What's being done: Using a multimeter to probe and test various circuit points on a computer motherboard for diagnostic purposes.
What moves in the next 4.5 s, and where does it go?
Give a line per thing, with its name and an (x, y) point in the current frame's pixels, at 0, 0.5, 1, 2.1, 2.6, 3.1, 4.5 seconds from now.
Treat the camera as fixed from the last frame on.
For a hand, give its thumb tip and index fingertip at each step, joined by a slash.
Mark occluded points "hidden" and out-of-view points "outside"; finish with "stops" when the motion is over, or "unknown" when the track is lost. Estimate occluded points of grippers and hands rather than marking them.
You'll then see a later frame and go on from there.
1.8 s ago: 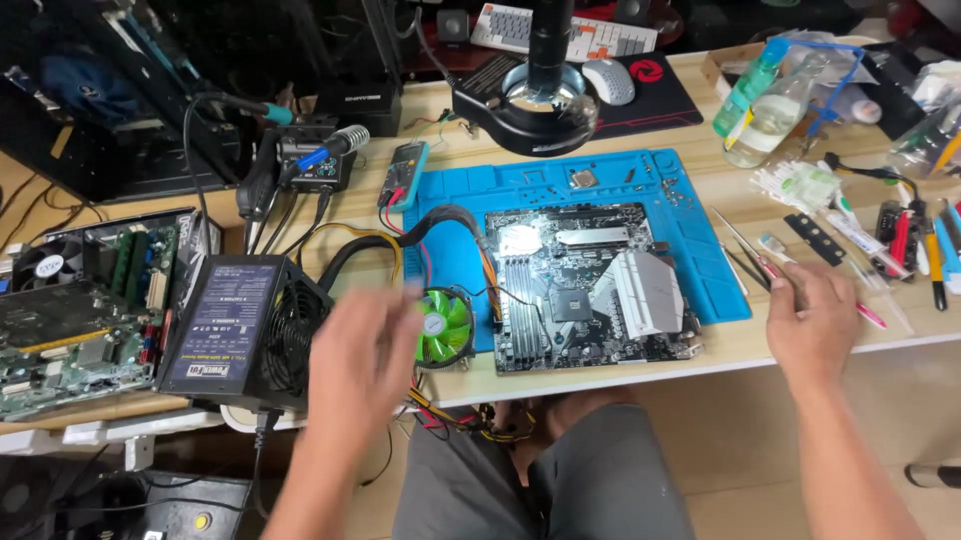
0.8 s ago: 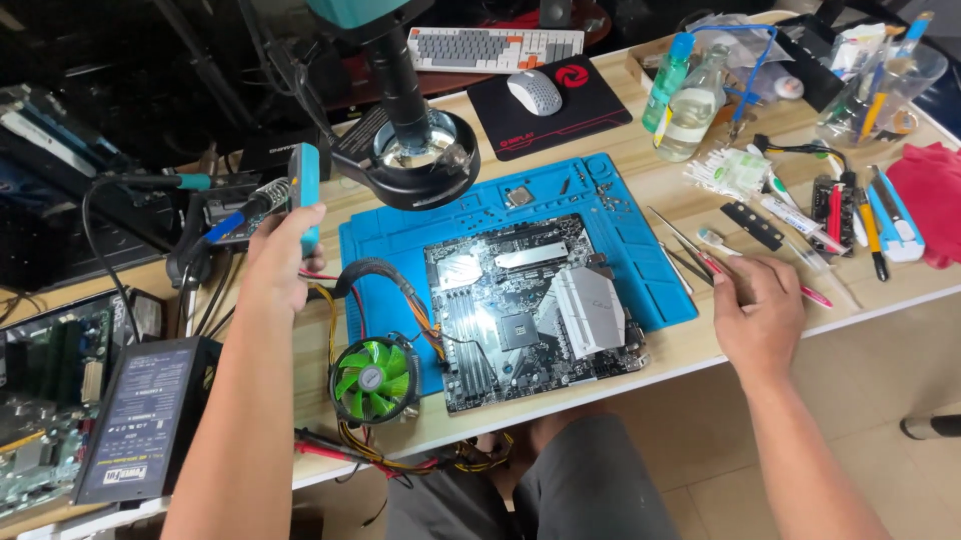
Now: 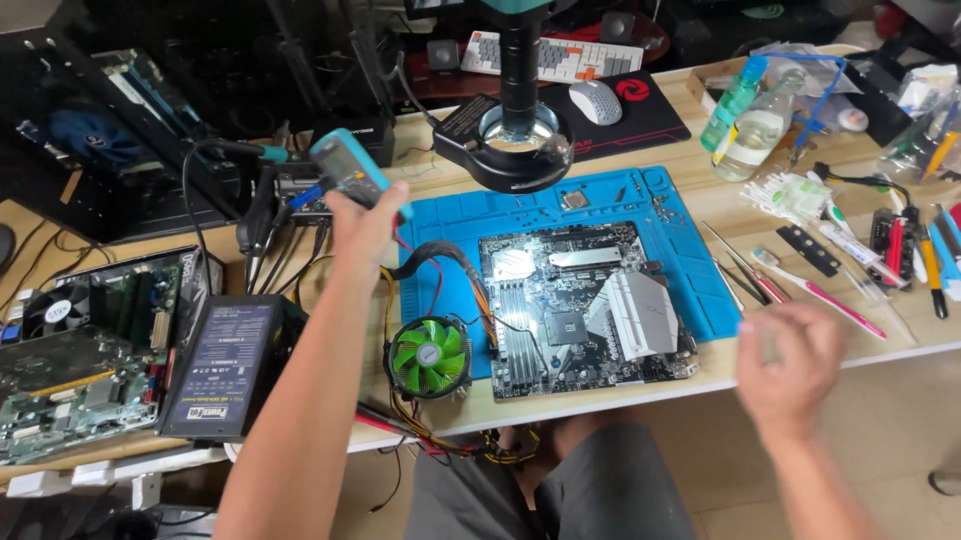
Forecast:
teal digital multimeter: (356, 175) (420, 190) (429, 186) (435, 191) (426, 218) (430, 220) (422, 218)
red multimeter probe: (378, 423) (378, 423) (378, 423) (378, 423) (378, 423) (378, 423) outside
black multimeter probe: (381, 413) (381, 413) (381, 413) (381, 413) (381, 413) (381, 413) outside
left hand: (403, 187)/(359, 189) (425, 203)/(445, 196) (431, 176)/(444, 189) (443, 203)/(424, 188) (427, 228)/(421, 211) (430, 228)/(419, 224) outside
right hand: (753, 319)/(752, 317) (469, 213)/(470, 203) (450, 207)/(444, 180) (479, 194)/(477, 179) unknown

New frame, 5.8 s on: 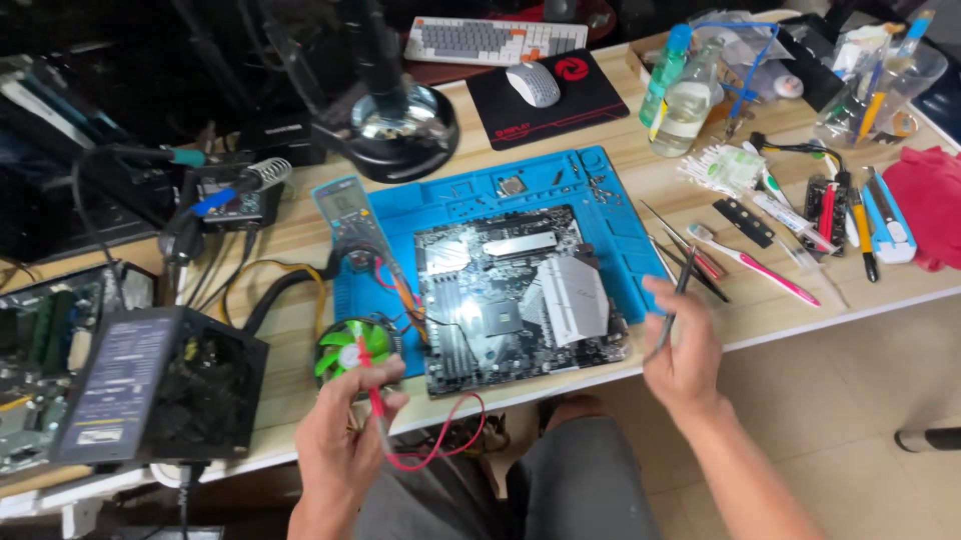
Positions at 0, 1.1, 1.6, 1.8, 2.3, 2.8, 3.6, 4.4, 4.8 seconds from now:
red multimeter probe: (372, 387) (294, 466) (505, 518) (473, 499) (397, 453) (400, 447) (398, 441) (319, 364) (389, 395)
black multimeter probe: (674, 300) (578, 473) (489, 509) (514, 509) (604, 407) (547, 446) (567, 439) stops
left hand: (393, 388)/(386, 367) (338, 477)/(280, 497) unknown
right hand: (651, 317)/(655, 296) (577, 479)/(574, 467) (486, 521)/(480, 533) (502, 508)/(486, 498) (600, 420)/(611, 361) (544, 458)/(530, 436) (555, 443)/(546, 419) (567, 444)/(550, 421) (559, 435)/(550, 413)

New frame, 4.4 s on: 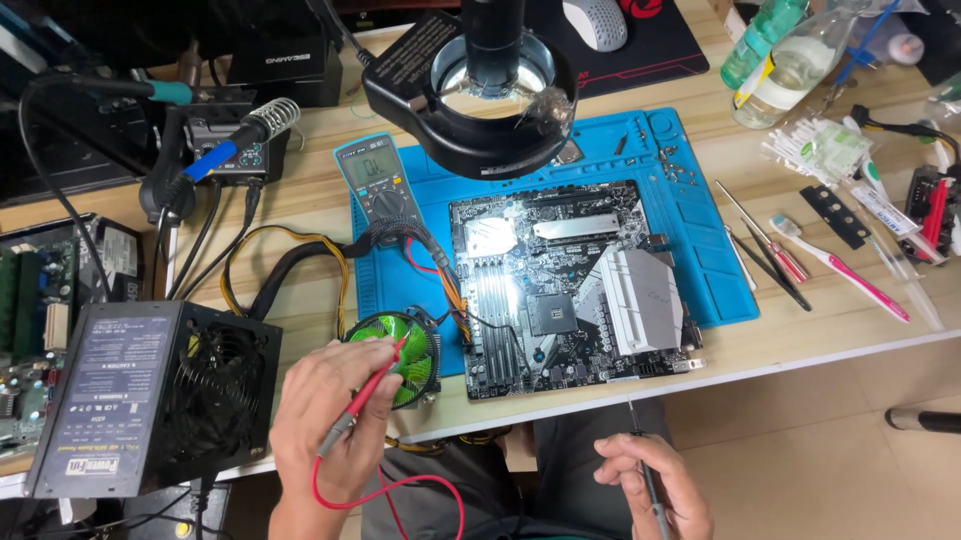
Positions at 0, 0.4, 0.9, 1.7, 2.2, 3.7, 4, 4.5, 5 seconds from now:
teal digital multimeter: (378, 185) (378, 185) (378, 185) (378, 185) (378, 185) (400, 207) (400, 208) (381, 189) (381, 187)
red multimeter probe: (368, 390) (456, 432) (479, 469) (536, 476) (596, 494) (393, 158) (384, 159) (361, 130) (348, 129)
black multimeter probe: (647, 472) (650, 473) (659, 474) (657, 481) (607, 493) (736, 362) (719, 364) (731, 370) (720, 367)
left hand: (396, 380)/(397, 357) (482, 418)/(489, 396) (508, 450)/(515, 431) (553, 477)/(552, 459) (578, 509)/(594, 461) (427, 170)/(432, 172) (406, 165)/(414, 181) (367, 135)/(375, 123) (380, 131)/(394, 118)
right hand: (639, 472)/(619, 443) (634, 465)/(622, 436) (641, 460)/(629, 433) (638, 469)/(630, 434) (620, 478)/(606, 454) (717, 353)/(729, 318) (698, 354)/(710, 330) (713, 356)/(707, 328) (704, 361)/(700, 331)

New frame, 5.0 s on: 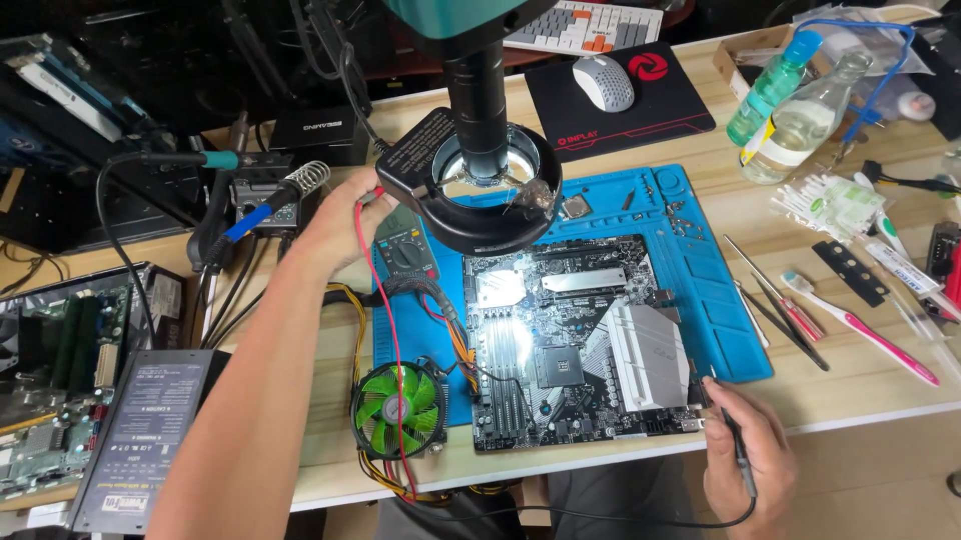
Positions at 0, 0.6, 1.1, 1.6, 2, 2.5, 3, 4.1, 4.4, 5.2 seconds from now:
red multimeter probe: (372, 193) hidden hidden (399, 139) hidden hidden hidden (405, 233) (407, 250) (401, 252)
left hand: (400, 195)/(414, 182) (462, 147)/(459, 144) (482, 157)/(489, 146) (408, 192)/(403, 192) (428, 194)/(433, 199) (456, 196)/(460, 182) (470, 201)/(469, 173) (439, 245)/(442, 222) (457, 257)/(460, 243) (425, 250)/(432, 266)
right hand: (714, 422)/(711, 389) (710, 426)/(710, 393) (713, 423)/(713, 392) (715, 424)/(709, 393) (713, 424)/(709, 392) (711, 424)/(708, 394) (710, 427)/(708, 395) (702, 424)/(730, 396) stops

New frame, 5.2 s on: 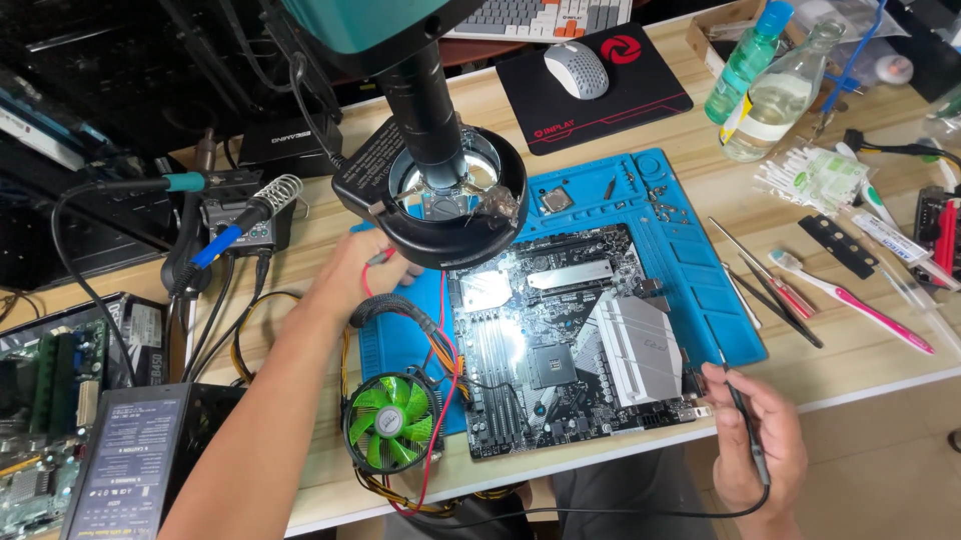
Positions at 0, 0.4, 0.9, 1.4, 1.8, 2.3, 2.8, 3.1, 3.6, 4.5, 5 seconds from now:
red multimeter probe: (381, 256) (400, 259) (421, 261) (440, 263) (422, 263) (393, 262) (408, 267) stops
left hand: (406, 253)/(415, 268) (446, 293)/(423, 248) (450, 299)/(412, 214) (440, 274)/(410, 224) (429, 255)/(412, 237) (420, 266)/(417, 262) (426, 277)/(423, 269) (426, 275)/(424, 267) (430, 273)/(434, 258) (429, 274)/(442, 247) (426, 271)/(442, 242)
right hand: (726, 409)/(731, 377) (725, 410)/(712, 373) (720, 406)/(712, 371) (719, 402)/(712, 369) (713, 402)/(710, 368) (709, 401)/(706, 369) (715, 400)/(733, 377) (715, 403)/(732, 376) (714, 402)/(731, 377) (723, 398)/(730, 383) (744, 417)/(748, 411)

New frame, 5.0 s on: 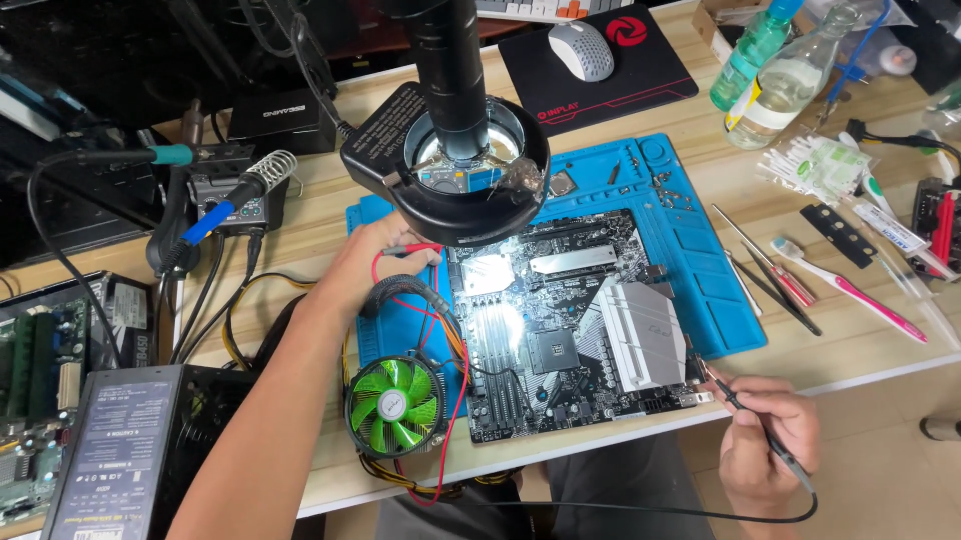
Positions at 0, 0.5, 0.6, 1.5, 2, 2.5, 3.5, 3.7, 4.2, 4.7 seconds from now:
left hand: (427, 257)/(444, 227) (432, 257)/(438, 238) (434, 258)/(434, 245) (427, 256)/(430, 248) (432, 258)/(432, 248) (431, 259)/(429, 248) (429, 255)/(431, 246) stops

